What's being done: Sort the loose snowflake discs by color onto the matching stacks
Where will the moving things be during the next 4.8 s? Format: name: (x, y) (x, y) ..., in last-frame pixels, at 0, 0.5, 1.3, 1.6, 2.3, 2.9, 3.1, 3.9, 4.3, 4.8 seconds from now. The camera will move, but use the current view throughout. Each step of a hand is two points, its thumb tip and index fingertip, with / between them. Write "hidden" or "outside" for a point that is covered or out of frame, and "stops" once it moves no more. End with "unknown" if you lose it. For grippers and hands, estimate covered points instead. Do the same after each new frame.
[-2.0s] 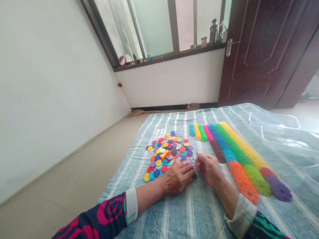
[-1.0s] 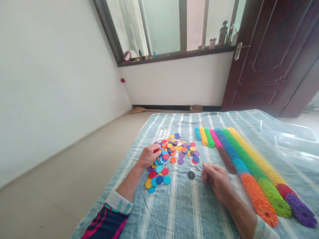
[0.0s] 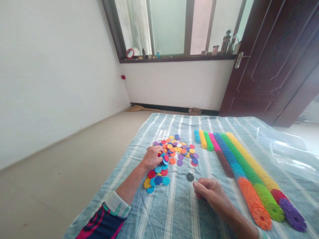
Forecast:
light blue snowflake disc: hidden (163, 154) (161, 148) (165, 145) (197, 138) (198, 138) (198, 140) (198, 140) (198, 140) hidden
light blue snowflake disc: hidden hidden hidden hidden hidden hidden hidden (163, 149) (164, 147) (196, 141)
left hand: (161, 159)/(164, 156) (162, 153)/(163, 152) (161, 149)/(160, 150) (164, 145)/(164, 145) (195, 138)/(197, 139) (194, 141)/(195, 140) (194, 140)/(194, 141) (162, 150)/(160, 152) (164, 149)/(163, 150) (193, 140)/(194, 142)
right hand: (192, 182)/(199, 200) (198, 196)/(210, 211) (196, 197)/(208, 209) (195, 198)/(206, 207) (192, 199)/(202, 206) (190, 199)/(201, 206) (191, 199)/(202, 206) (194, 200)/(206, 208) (194, 199)/(204, 208) (191, 199)/(202, 206)

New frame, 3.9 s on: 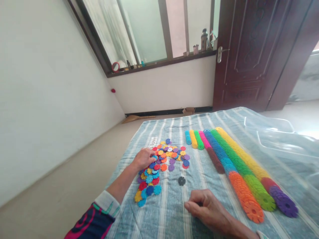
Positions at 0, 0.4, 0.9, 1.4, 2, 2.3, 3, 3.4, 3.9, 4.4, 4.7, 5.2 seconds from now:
light blue snowflake disc: (155, 158) (155, 155) (186, 143) (189, 141) (189, 142) (189, 142) (189, 142) (189, 142) hidden hidden hidden hidden
light blue snowflake disc: hidden hidden hidden hidden hidden (176, 155) (176, 155) (175, 154) (185, 143) (188, 142) (189, 142) (190, 144)
left hand: (155, 159)/(153, 161) (155, 157)/(154, 159) (184, 143)/(185, 144) (185, 141)/(187, 141) (181, 144)/(183, 144) (173, 155)/(175, 155) (175, 157)/(173, 157) (173, 157)/(172, 157) (183, 144)/(183, 145) (186, 143)/(187, 142) (186, 145)/(186, 144) (178, 146)/(179, 146)

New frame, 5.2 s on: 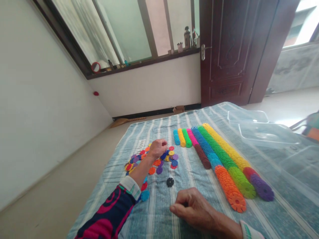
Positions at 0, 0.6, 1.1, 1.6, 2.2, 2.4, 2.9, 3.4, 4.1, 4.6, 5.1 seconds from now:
light blue snowflake disc: hidden (145, 182) (145, 182) (145, 182) (143, 180) (143, 178) (170, 148) (178, 142) (178, 143) stops
left hand: (167, 147)/(167, 148) (151, 164)/(155, 165) (137, 178)/(140, 179) (147, 185)/(144, 185) (141, 180)/(145, 180) (140, 182)/(147, 176) (167, 148)/(171, 149) (175, 142)/(179, 142) (175, 145)/(176, 145) (162, 151)/(162, 153) (141, 199)/(140, 202)

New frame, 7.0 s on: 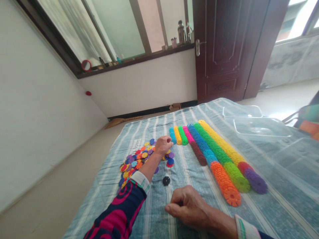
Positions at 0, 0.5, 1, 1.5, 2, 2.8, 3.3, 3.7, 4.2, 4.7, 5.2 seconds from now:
light blue snowflake disc: hidden hidden (136, 188) (136, 194) (136, 196) (160, 152) (174, 143) stops
left hand: (171, 144)/(172, 143) (157, 155)/(158, 158) (132, 189)/(130, 193) (137, 191)/(134, 198) (136, 199)/(134, 197) (160, 153)/(160, 154) (173, 142)/(174, 142) (172, 145)/(172, 143) (173, 145)/(173, 145) (156, 150)/(155, 153) (126, 187)/(126, 188)

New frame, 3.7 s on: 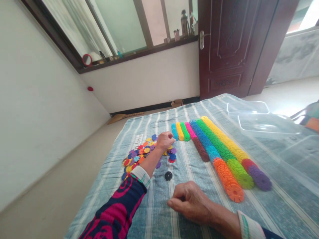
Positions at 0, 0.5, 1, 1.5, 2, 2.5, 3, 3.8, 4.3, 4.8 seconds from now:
light blue snowflake disc: hidden hidden hidden (132, 179) (133, 178) (160, 148) (175, 139) (177, 138) (176, 142) (176, 142)
left hand: (174, 140)/(174, 139) (175, 141)/(175, 140) (158, 145)/(156, 148) (129, 180)/(129, 182) (131, 178)/(129, 180) (159, 150)/(159, 152) (173, 139)/(175, 140) (175, 141)/(175, 138) (164, 144)/(164, 146) (128, 196)/(129, 198)

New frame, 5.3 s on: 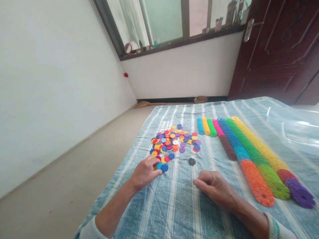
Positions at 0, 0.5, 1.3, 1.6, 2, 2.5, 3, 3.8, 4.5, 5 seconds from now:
light blue snowflake disc: (159, 167) (163, 159) (199, 130) (200, 131) (200, 131) hidden hidden hidden (201, 133) (201, 133)
left hand: (160, 171)/(161, 168) (163, 160)/(160, 163) (198, 130)/(199, 131) (199, 130)/(200, 130) (198, 133)/(199, 131) (201, 132)/(202, 132) (209, 134)/(206, 134) (211, 134)/(210, 134) (160, 140)/(160, 144) (156, 142)/(158, 140)

